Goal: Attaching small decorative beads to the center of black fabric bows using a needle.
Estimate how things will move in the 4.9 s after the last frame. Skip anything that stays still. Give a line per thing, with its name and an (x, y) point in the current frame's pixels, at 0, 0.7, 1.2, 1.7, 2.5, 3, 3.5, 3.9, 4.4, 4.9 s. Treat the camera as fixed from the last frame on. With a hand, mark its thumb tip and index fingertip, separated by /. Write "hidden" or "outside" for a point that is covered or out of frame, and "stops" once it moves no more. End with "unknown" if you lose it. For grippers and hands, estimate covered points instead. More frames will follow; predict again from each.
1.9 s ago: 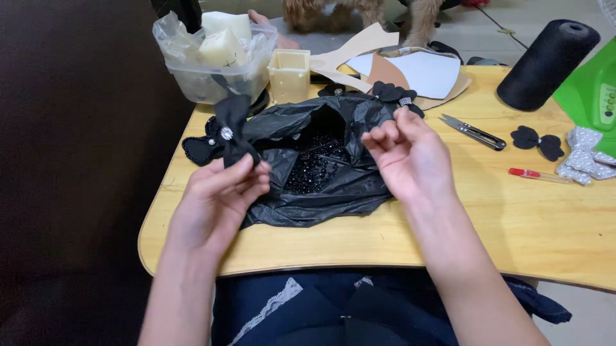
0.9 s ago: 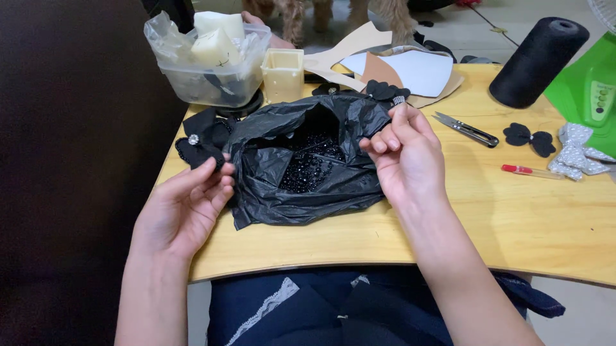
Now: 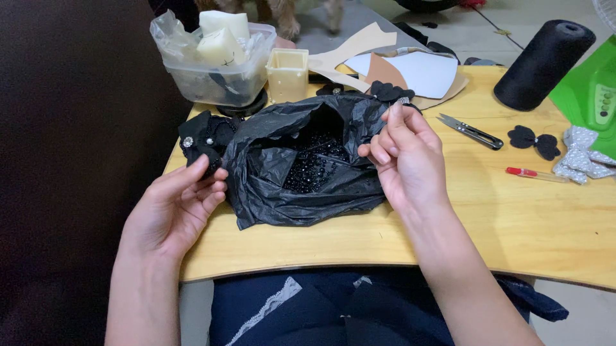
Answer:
black fabric bow with rhinestone center: (196, 142) (201, 138) (244, 137) (272, 139) (290, 158) (273, 150) (241, 167) (252, 164) (264, 168) (273, 174)
thin sewing needle with black thread: (397, 103) (398, 101) hidden hidden (314, 146) (322, 144) (330, 142) (335, 140) (331, 134) (301, 150)
left hand: (204, 162)/(215, 167) (205, 151)/(226, 169) (242, 152)/(264, 166) (271, 151)/(288, 170) (307, 187)/(255, 133) (293, 145)/(292, 142) (246, 138)/(267, 138) (261, 134)/(269, 141) (276, 143)/(281, 154) (278, 146)/(289, 158)
right hand: (395, 105)/(386, 116) (394, 104)/(387, 121) (323, 132)/(316, 146) (293, 160)/(294, 167) (299, 152)/(297, 166) (325, 127)/(322, 143) (348, 130)/(346, 145) (335, 144)/(335, 160) (339, 141)/(328, 149) (315, 155)/(307, 153)

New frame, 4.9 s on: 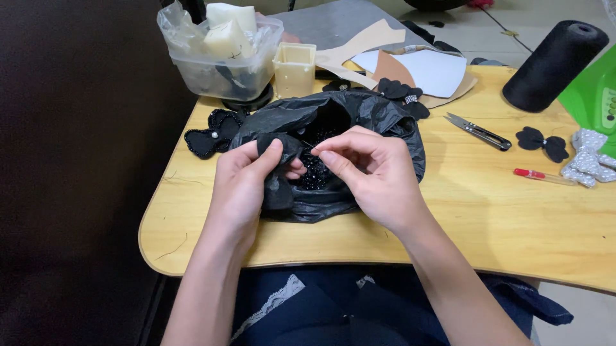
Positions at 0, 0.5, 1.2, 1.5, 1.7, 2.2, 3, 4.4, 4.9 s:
black fabric bow with rhinestone center: (278, 169) (281, 171) (284, 173) (284, 174) (284, 174) (288, 175) (293, 164) (273, 141) (286, 149)
thin sewing needle with black thread: (308, 145) (312, 149) (313, 154) (313, 155) (313, 155) (308, 154) hidden (313, 139) (344, 120)
left hand: (284, 140)/(295, 153) (287, 145)/(300, 156) (291, 146)/(305, 157) (291, 146)/(304, 159) (292, 146)/(305, 158) (294, 148)/(307, 159) (313, 153)/(316, 173) (277, 132)/(289, 142) (297, 144)/(300, 162)
right hand: (322, 151)/(314, 149) (326, 151)/(321, 149) (326, 156)/(320, 154) (326, 157)/(322, 154) (327, 157)/(320, 154) (319, 158)/(318, 151) (310, 143)/(309, 148) (317, 150)/(321, 131) (341, 132)/(335, 133)

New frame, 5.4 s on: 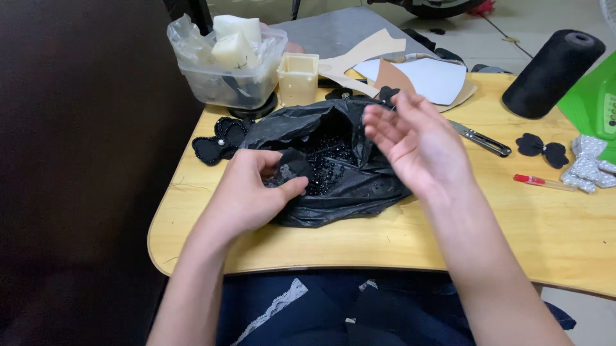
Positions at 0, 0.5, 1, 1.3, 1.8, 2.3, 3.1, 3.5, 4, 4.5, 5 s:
black fabric bow with rhinestone center: (288, 170) (286, 177) (283, 174) (283, 169) (284, 170) (287, 170) (292, 169) (289, 170) (292, 172) (293, 170) (275, 158)
thin sewing needle with black thread: (398, 106) (443, 86) (447, 88) (404, 115) (320, 169) (317, 170) (306, 166) (291, 169) (293, 158) (295, 146) (311, 151)
left hand: (306, 182)/(299, 190) (303, 195)/(301, 193) (305, 187)/(302, 191) (304, 171)/(300, 184) (304, 174)/(298, 187) (307, 176)/(303, 188) (313, 176)/(309, 181) (308, 181)/(307, 181) (308, 186)/(308, 188) (310, 185)/(307, 186) (294, 163)/(291, 166)
right hand: (398, 98)/(398, 99) (436, 79)/(429, 84) (442, 80)/(434, 89) (408, 98)/(405, 101) (335, 165)/(329, 169) (335, 167)/(328, 171) (322, 154)/(322, 155) (305, 158)/(307, 170) (303, 165)/(310, 169) (301, 144)/(303, 151) (326, 142)/(323, 138)

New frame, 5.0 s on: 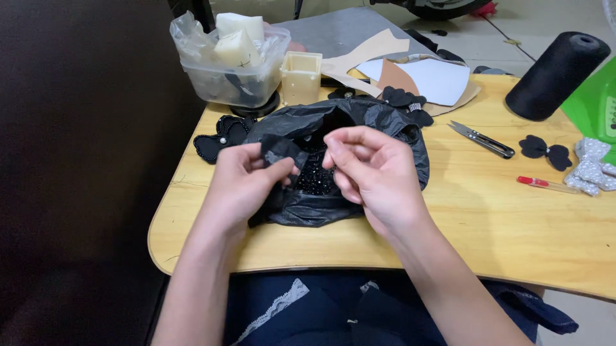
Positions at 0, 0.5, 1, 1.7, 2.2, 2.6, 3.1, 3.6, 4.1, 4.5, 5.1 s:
black fabric bow with rhinestone center: (279, 157) (264, 145) (264, 141) (288, 158) (288, 165) (278, 163) (254, 130) (242, 138) (252, 167) (261, 173) (301, 162)
thin sewing needle with black thread: (316, 150) (329, 154) (315, 153) (329, 133) hidden hidden hidden hidden hidden hidden hidden
left hand: (298, 162)/(294, 165) (281, 151)/(282, 150) (285, 148)/(284, 144) (301, 168)/(305, 162) (302, 174)/(305, 171) (291, 173)/(293, 170) (270, 150)/(272, 147) (261, 150)/(258, 152) (267, 182)/(261, 187) (276, 193)/(271, 197) (306, 169)/(290, 155)
right hand: (332, 141)/(328, 137) (325, 160)/(321, 160) (318, 161)/(312, 149) (333, 140)/(314, 139) (329, 142)/(319, 153) (338, 130)/(329, 138) (301, 176)/(293, 121) (314, 148)/(302, 152) (388, 82)/(379, 88) (388, 83)/(377, 81) (419, 85)/(404, 85)

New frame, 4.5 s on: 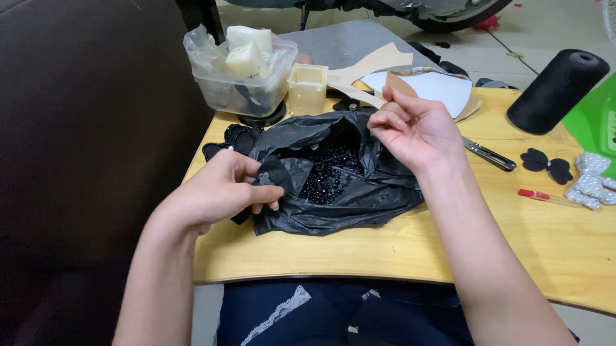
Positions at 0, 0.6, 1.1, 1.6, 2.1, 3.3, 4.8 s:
black fabric bow with rhinestone center: (269, 179) (307, 169) hidden hidden hidden hidden hidden
metal thread snips with black handle: (486, 153) (486, 153) (486, 153) (486, 153) (486, 153) (460, 144) (444, 142)
left hand: (284, 198)/(279, 202) (312, 176)/(297, 162) (335, 174)/(330, 176) (335, 173)/(333, 176) (330, 166)/(326, 174) (334, 163)/(328, 172) (343, 153)/(336, 159)
right hand: (393, 94)/(383, 92) (423, 96)/(409, 96) (440, 92)/(423, 89) (432, 89)/(417, 78) (389, 118)/(387, 116) (463, 145)/(460, 143) (450, 143)/(444, 141)

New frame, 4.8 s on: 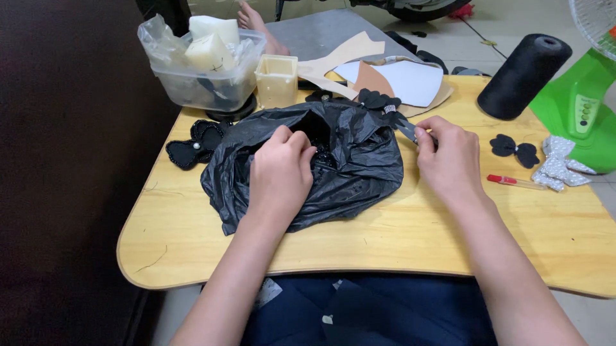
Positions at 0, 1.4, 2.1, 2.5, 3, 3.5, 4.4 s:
black fabric bow with rhinestone center: hidden hidden (309, 168) (310, 168) (309, 172) (303, 172) (290, 174)
metal thread snips with black handle: (412, 133) hidden (318, 153) (313, 159) (313, 161) (351, 154) (430, 140)
left hand: (312, 147)/(305, 155) (311, 146)/(304, 152) (300, 139)/(302, 148) (301, 140)/(301, 147) (299, 139)/(300, 147) (301, 143)/(300, 149) (266, 129)/(266, 142)
right hand: (420, 133)/(414, 132) (405, 100)/(391, 113) (321, 151)/(328, 160) (314, 157)/(324, 165) (317, 156)/(325, 164) (443, 115)/(453, 129) (290, 130)/(302, 148)

